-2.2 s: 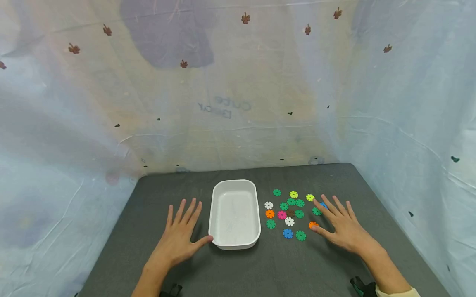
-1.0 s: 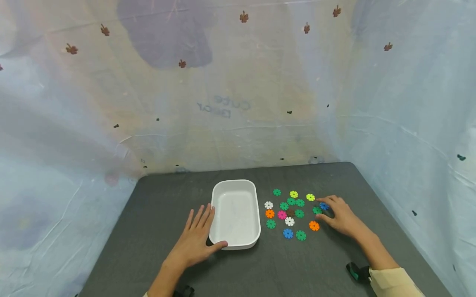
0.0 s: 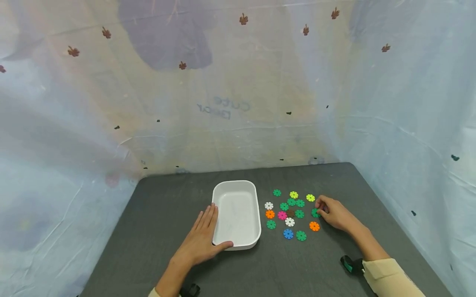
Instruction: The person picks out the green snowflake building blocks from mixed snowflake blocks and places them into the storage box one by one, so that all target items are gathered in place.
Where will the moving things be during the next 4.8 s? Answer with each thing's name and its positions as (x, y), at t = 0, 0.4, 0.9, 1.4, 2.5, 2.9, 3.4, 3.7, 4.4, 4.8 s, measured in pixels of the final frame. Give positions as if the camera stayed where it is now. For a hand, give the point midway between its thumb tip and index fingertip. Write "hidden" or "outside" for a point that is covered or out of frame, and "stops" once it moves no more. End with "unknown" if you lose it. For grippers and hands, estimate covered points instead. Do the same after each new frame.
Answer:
green snowflake block: (315, 213) (305, 209) (285, 206) (252, 212) (224, 230) stops
right hand: (314, 211) (305, 207) (283, 203) (250, 210) (222, 226) (223, 222) (240, 209) (254, 207) (270, 225) (270, 226)

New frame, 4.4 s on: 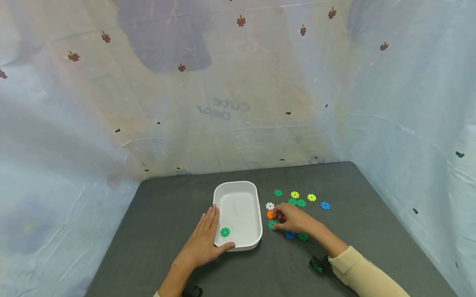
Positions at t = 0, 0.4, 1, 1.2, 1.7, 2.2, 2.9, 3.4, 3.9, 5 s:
green snowflake block: (272, 224) (272, 224) (271, 226) (270, 225) (269, 213) (252, 206) (231, 214) (226, 220) stops
right hand: (271, 225) (271, 227) (270, 224) (269, 222) (266, 211) (250, 204) (228, 212) (225, 217) (223, 217) (261, 197)

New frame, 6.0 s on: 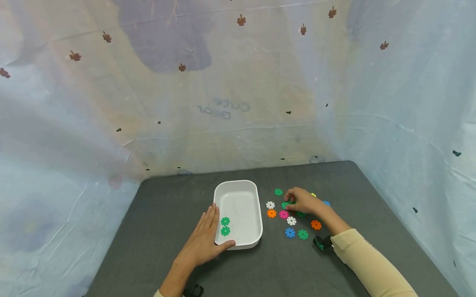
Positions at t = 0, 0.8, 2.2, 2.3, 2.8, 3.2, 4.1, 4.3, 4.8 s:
green snowflake block: (286, 205) (283, 206) (234, 205) (232, 206) (227, 209) (226, 212) stops
right hand: (283, 206) (282, 204) (232, 202) (230, 204) (226, 206) (225, 208) (242, 191) (252, 188) (270, 189)

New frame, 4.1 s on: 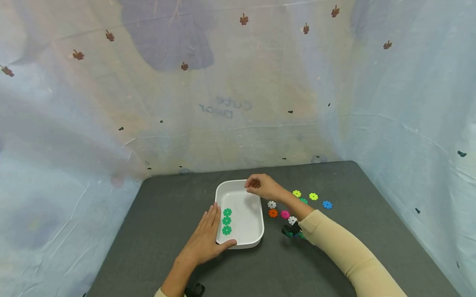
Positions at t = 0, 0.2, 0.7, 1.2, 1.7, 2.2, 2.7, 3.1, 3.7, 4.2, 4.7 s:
green snowflake block: (280, 192) (280, 192) (280, 192) (280, 191) (281, 193) (278, 194) (263, 191) (244, 194) (231, 199) (230, 202) (228, 203)
right hand: (244, 190) (253, 188) (272, 188) (277, 192) (278, 194) (275, 192) (261, 189) (243, 192) (230, 198) (229, 199) (227, 201)

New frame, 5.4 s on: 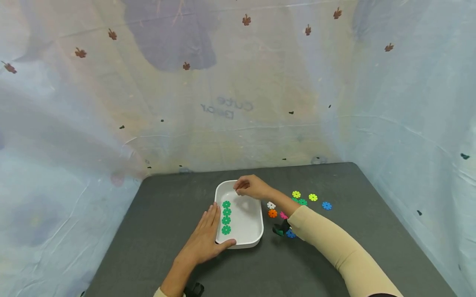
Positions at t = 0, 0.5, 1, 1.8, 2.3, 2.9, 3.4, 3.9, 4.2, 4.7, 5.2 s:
green snowflake block: (304, 236) (304, 236) (304, 236) (304, 236) (302, 235) (290, 221) (269, 210) (248, 212) (241, 218) (237, 224) (236, 227)
right hand: (233, 192) (256, 190) (281, 205) (302, 236) (301, 236) (288, 221) (269, 210) (246, 211) (240, 215) (234, 219) (233, 223)

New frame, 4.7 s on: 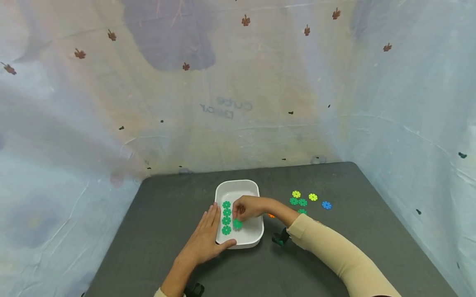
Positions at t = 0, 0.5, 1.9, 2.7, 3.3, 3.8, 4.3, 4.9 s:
green snowflake block: (302, 212) (302, 212) (302, 212) (302, 212) (302, 212) (303, 212) (301, 213) (278, 204)
right hand: (234, 219) (233, 223) (265, 203) (297, 209) (300, 214) (300, 214) (298, 210) (278, 203)

